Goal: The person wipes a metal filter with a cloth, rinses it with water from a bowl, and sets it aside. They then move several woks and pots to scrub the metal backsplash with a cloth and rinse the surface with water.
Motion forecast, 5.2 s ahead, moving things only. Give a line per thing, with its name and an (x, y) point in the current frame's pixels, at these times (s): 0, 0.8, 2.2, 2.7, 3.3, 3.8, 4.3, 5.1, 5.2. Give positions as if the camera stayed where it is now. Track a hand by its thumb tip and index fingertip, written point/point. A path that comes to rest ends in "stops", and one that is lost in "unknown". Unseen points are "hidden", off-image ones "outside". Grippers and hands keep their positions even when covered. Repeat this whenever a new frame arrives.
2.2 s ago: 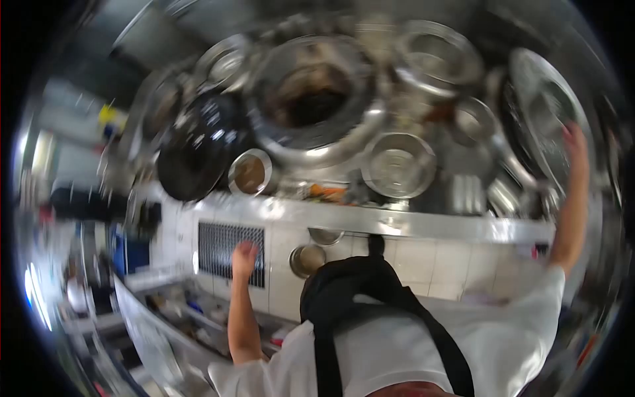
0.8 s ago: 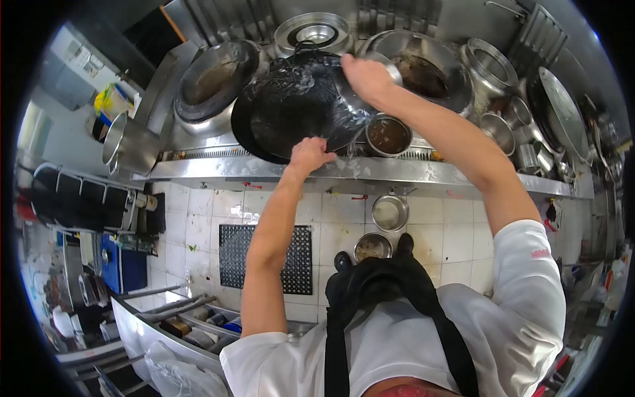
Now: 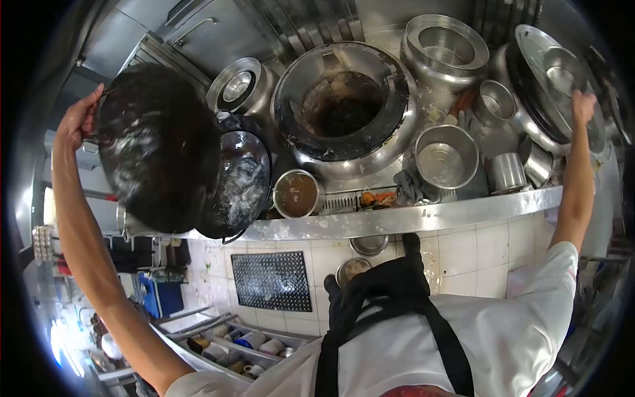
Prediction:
small steel scoop pot: (564, 73) (556, 86) (228, 226) (243, 140) (583, 102) (586, 118) (566, 103) (563, 93) (565, 83)
large black wok: (159, 149) (299, 53) (323, 59) (323, 59) (323, 59) (323, 59) hidden hidden hidden
black wok: (236, 179) (236, 179) (211, 207) (215, 200) (189, 193) (243, 75) (322, 50) stops
left hand: (103, 84)/(96, 104) (213, 44)/(223, 36) (261, 205)/(259, 202) (240, 242)/(232, 236) (140, 126)/(139, 140) outside/(171, 5) outside (291, 79)/(284, 77) (301, 133)/(297, 127)
right hand: (576, 85)/(585, 90) (569, 95)/(569, 96) (263, 174)/(260, 162) (291, 109)/(288, 89) (595, 121)/(597, 130) (589, 118)/(591, 116) (575, 112)/(578, 106) (574, 103)/(574, 104) (578, 98)/(579, 99)

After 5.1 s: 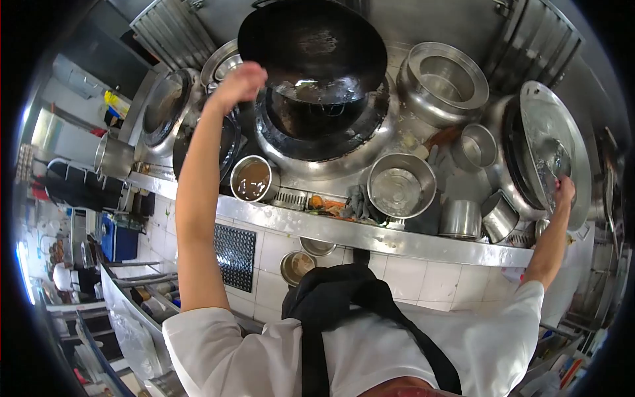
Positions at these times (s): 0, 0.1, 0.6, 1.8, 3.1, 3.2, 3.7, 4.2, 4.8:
small steel scoop pot: (554, 161) (560, 152) (386, 131) (563, 174) (561, 171) (561, 171) (561, 171) hidden hidden
black wok: (220, 142) (220, 142) (220, 142) (149, 143) (278, 56) (276, 54) (309, 56) (285, 57) (285, 57)
left hand: (261, 76)/(260, 71) (259, 127)/(260, 120) (244, 164)/(251, 159) (119, 134)/(113, 128) outside outside (201, 45)/(210, 29) (221, 304)/(221, 305) (171, 297)/(172, 294)
right hand: (562, 174)/(562, 175) (568, 171)/(568, 173) (431, 145)/(437, 135) (561, 182)/(558, 188) (299, 1)/outside outside (346, 29)/(350, 6) (305, 286)/(306, 272) (202, 226)/(196, 209)

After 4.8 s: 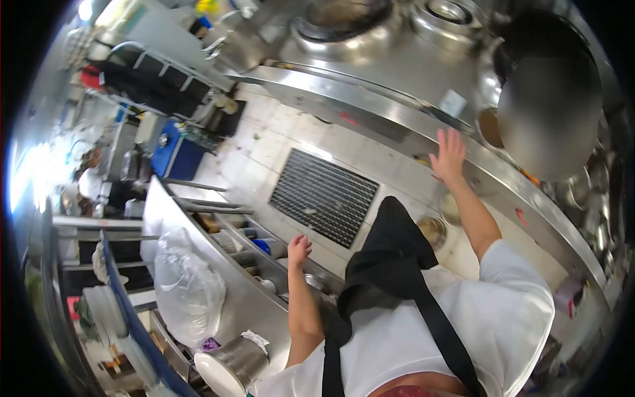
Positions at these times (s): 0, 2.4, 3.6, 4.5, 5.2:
two-handled steel stockpot: (234, 45) outside (227, 32) outside (432, 22)
right hand: (433, 153)/(442, 130) (391, 111)/(401, 98) (237, 10)/(238, 9) outside (470, 67)/(466, 75)

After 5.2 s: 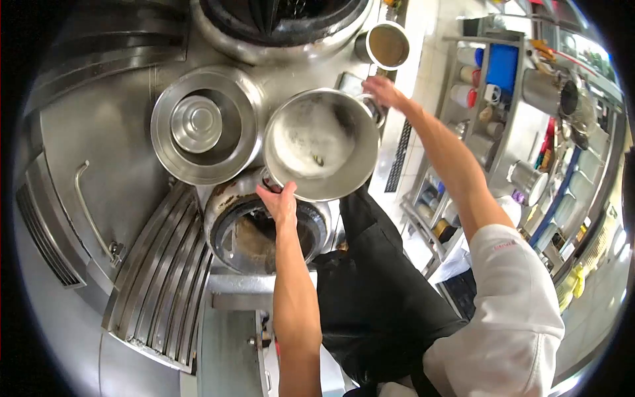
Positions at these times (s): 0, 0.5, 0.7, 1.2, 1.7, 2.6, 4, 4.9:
two-handled steel stockpot: (320, 145) (322, 134) (321, 133) (318, 139) (319, 139) (325, 130) stops
light grey cloth: (350, 85) (373, 80) (365, 112) (313, 113) hidden hidden hidden hidden
dark scouring pad: (371, 94) (371, 94) (371, 94) (371, 94) (366, 86) (345, 145) (209, 246) hidden
left hand: (292, 183)/(266, 177) (283, 155)/(256, 150) (285, 157)/(257, 154) (283, 162)/(254, 160) (284, 161)/(254, 162) (352, 156)/(345, 147) outside unknown
right hand: (364, 87)/(361, 87) (384, 78)/(388, 75) (380, 121)/(382, 110) (315, 140)/(310, 127) (360, 96)/(376, 79) (358, 140)/(357, 130) (196, 289)/(183, 243) unknown

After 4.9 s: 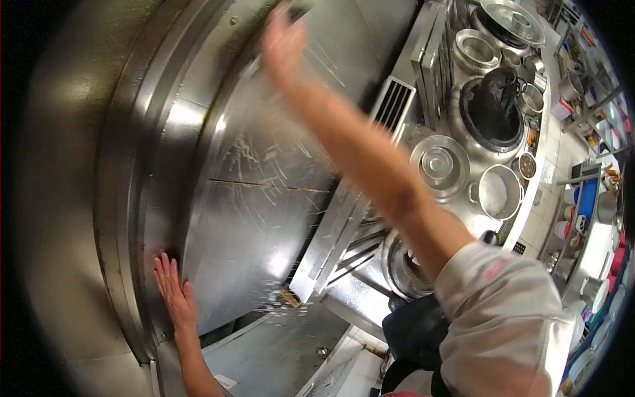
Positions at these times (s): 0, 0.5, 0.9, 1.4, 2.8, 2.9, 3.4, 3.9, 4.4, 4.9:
dark scouring pad: (295, 14) outside (304, 12) (187, 316) (216, 319) (221, 303) (219, 214) (317, 21) (316, 43) (325, 5)
left hand: (187, 282)/(172, 258) (185, 283)/(171, 261) (184, 279)/(164, 260) (165, 341)/(167, 335) (185, 318)/(172, 306) (183, 317)/(172, 304) (190, 268)/(175, 240) (203, 208)/(189, 179) (232, 124)/(216, 94) (222, 129)/(200, 111)
right hand: (274, 10)/(288, 20) outside outside/(284, 2) (172, 330)/(186, 309) (212, 325)/(213, 328) (218, 302)/(218, 309) (225, 228)/(206, 215) (295, 34)/(302, 17) (307, 49)/(320, 35) (314, 12)/outside

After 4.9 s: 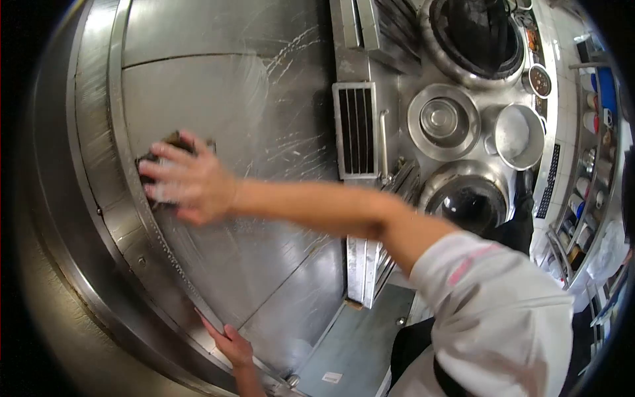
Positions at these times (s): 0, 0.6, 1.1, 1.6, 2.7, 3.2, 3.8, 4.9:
dark scouring pad: (174, 171) (207, 255) (228, 282) (248, 201) (318, 223) (330, 182) (254, 200) (235, 190)
left hand: (224, 325)/(199, 314) (215, 315)/(183, 301) (259, 359)/(238, 352) (256, 358)/(237, 352) (251, 351)/(231, 344) (220, 317)/(194, 307) (216, 310)/(188, 302) (212, 310)/(183, 301)
right hand: (175, 207)/(151, 190) (215, 273)/(187, 260) (241, 296)/(218, 301) (239, 231)/(233, 209) (311, 232)/(315, 219) (312, 188)/(318, 182) (275, 144)/(271, 123) (243, 208)/(220, 202)

